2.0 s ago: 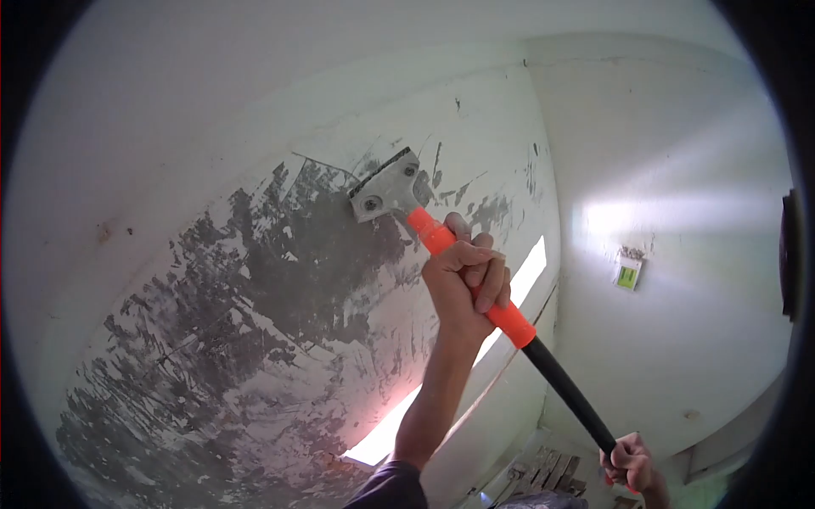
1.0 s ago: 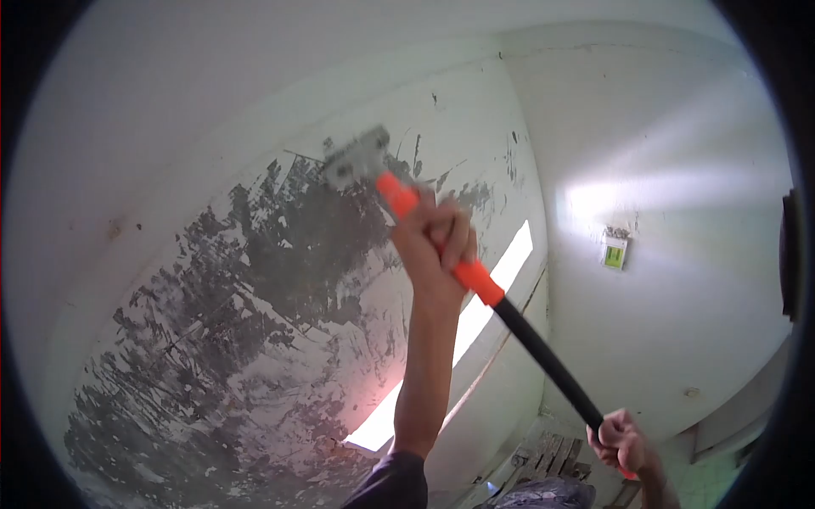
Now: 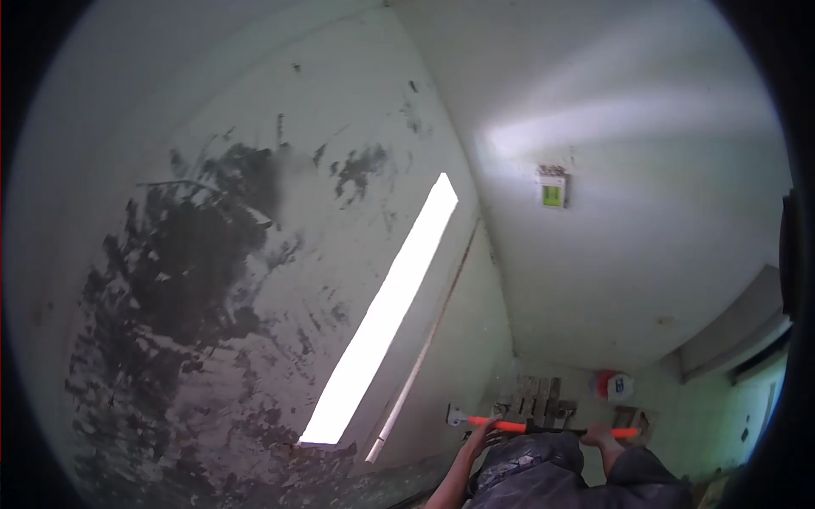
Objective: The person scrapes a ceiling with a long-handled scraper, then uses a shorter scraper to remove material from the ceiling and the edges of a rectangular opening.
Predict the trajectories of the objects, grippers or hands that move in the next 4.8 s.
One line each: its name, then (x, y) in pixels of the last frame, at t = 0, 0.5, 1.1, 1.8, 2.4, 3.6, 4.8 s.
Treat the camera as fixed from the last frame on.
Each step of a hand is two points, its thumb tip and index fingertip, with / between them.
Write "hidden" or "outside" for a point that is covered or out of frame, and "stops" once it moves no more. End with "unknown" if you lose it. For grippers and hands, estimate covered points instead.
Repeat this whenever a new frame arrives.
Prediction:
orange and black long-handled scraper: (530, 429) (512, 444) (501, 443) (496, 440) (496, 444) (486, 450) (459, 450)
left hand: (497, 419)/(502, 418) (467, 447)/(475, 449) (454, 457)/(466, 457) (452, 455)/(460, 453) (453, 460)/(463, 460) (451, 466)/(459, 465) (417, 472)/(424, 467)
right hand: (581, 438)/(585, 433) (562, 437)/(564, 430) (551, 425)/(550, 416) (544, 423)/(547, 414) (544, 423)/(544, 415) (542, 415)/(540, 410) (536, 371)/(539, 373)

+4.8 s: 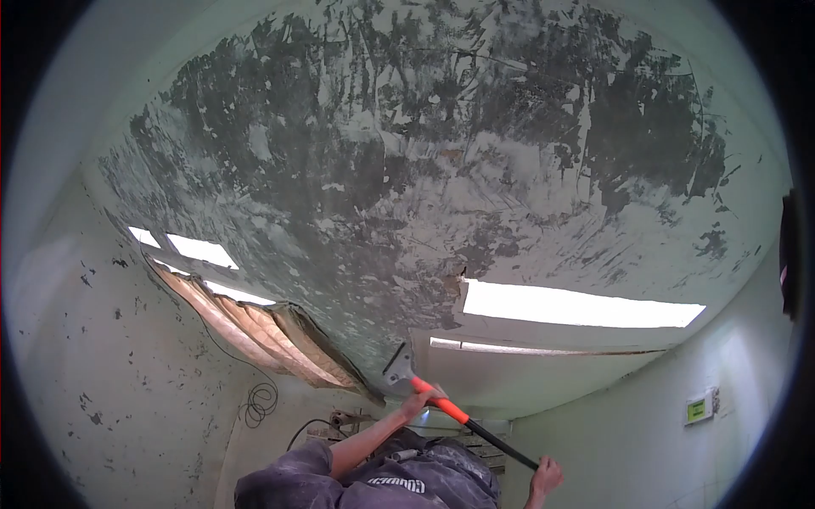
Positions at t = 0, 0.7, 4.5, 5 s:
orange and black long-handled scraper: (465, 420) (511, 404) hidden hidden
left hand: (437, 392)/(444, 397) (519, 349)/(512, 350) unknown
right hand: (551, 459)/(547, 461) (522, 494)/(510, 507) unknown

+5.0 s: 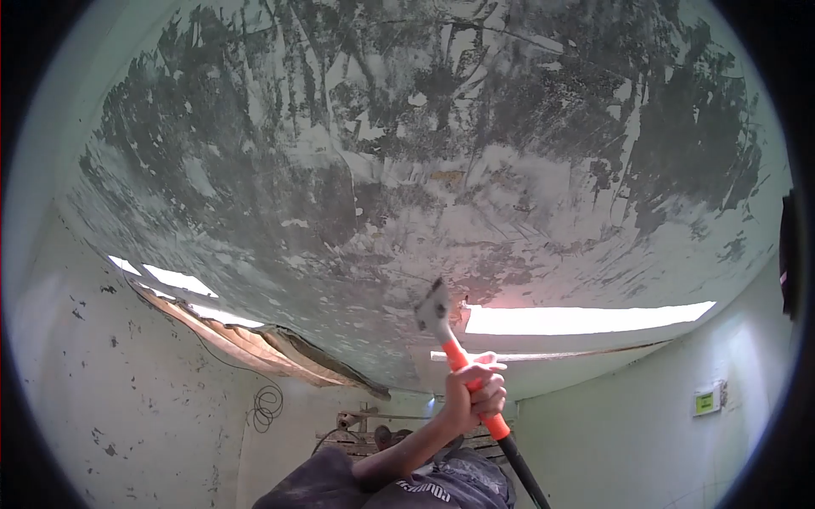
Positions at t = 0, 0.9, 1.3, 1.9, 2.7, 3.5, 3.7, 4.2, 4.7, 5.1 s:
orange and black long-handled scraper: hidden (486, 425) (514, 427) (486, 424) (490, 421) (511, 421) (486, 419) (539, 437) (467, 435) (489, 454)

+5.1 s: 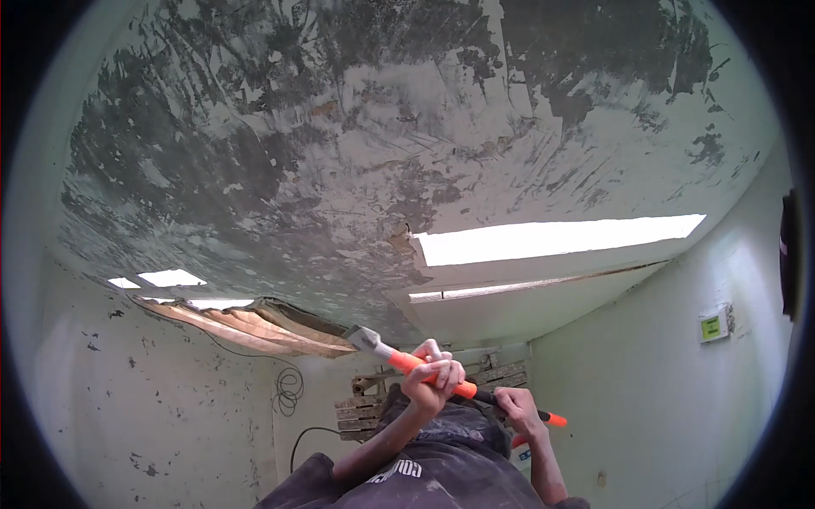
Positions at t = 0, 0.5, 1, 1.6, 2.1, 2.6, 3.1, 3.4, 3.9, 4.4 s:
orange and black long-handled scraper: (471, 391) (422, 387) (427, 362) (341, 366) (345, 352) (338, 359) (353, 358) (337, 362) (368, 350) (380, 348)
left hand: (431, 364)/(430, 367) (385, 364)/(386, 364) (401, 393)/(406, 355) (304, 421)/(297, 425) (295, 401)/(286, 405) (297, 411)/(287, 416) (305, 411)/(296, 417) (297, 416)/(288, 423) (306, 397)/(297, 400) (308, 402)/(296, 408)
right hand: (500, 393)/(501, 405) (417, 402)/(426, 389) (408, 366)/(405, 365) (354, 325)/(361, 339) (363, 313)/(370, 324) (363, 317)/(371, 327) (371, 320)/(378, 326) (358, 324)/(367, 331) (388, 315)/(395, 324) (402, 313)/(413, 325)

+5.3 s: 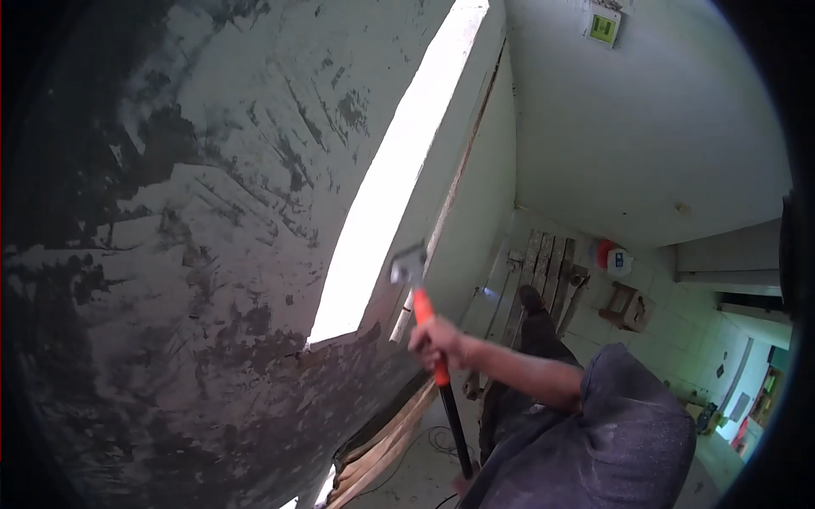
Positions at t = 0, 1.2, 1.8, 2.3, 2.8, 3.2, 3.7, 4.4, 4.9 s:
orange and black long-handled scraper: (442, 382) (454, 348) (467, 282) (452, 312) (466, 295) (507, 179) (512, 251) (461, 366) (457, 375)
left hand: (468, 452)/(468, 466) (483, 438)/(477, 456) (484, 421)/(478, 430) (473, 429)/(470, 435) (480, 415)/(476, 420) (512, 332)/(513, 350) (475, 389)/(461, 399) (485, 441)/(478, 446) (485, 452)/(476, 454)
right hand: (414, 336)/(432, 333) (429, 287)/(448, 282) (444, 233)/(460, 232) (433, 255)/(453, 252) (450, 233)/(468, 229) (479, 117)/(500, 119) (540, 178)/(512, 179) (449, 287)/(444, 326) (445, 290)/(437, 329)

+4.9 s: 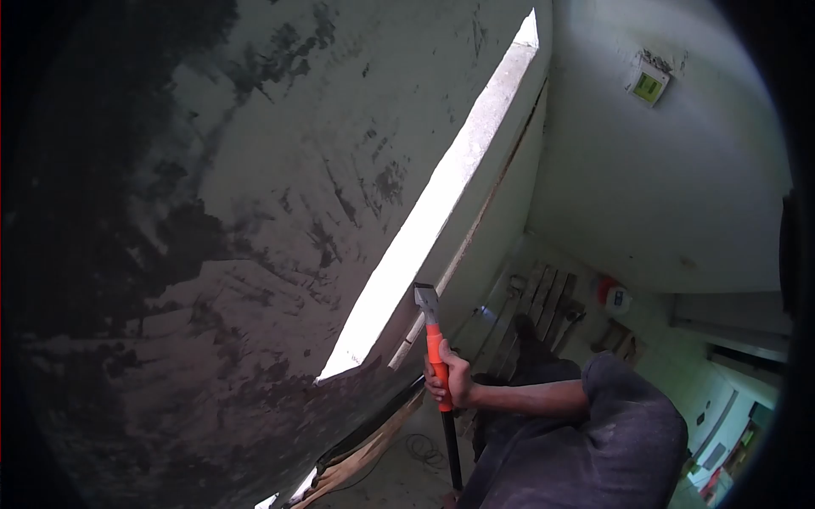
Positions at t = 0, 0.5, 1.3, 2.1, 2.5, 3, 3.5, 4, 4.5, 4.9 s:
orange and black long-handled scraper: (446, 407) (451, 402) (454, 398) (455, 399) (443, 399) (452, 390) (457, 393) (455, 385) (451, 389) (457, 377)
left hand: (460, 476)/(451, 476) (437, 492)/(435, 487) (431, 500)/(443, 486) (471, 480)/(456, 476) (454, 483)/(438, 477) (473, 466)/(464, 460) (456, 481)/(463, 484) (466, 442)/(468, 446) (447, 476)/(455, 477) (457, 450)/(467, 448)

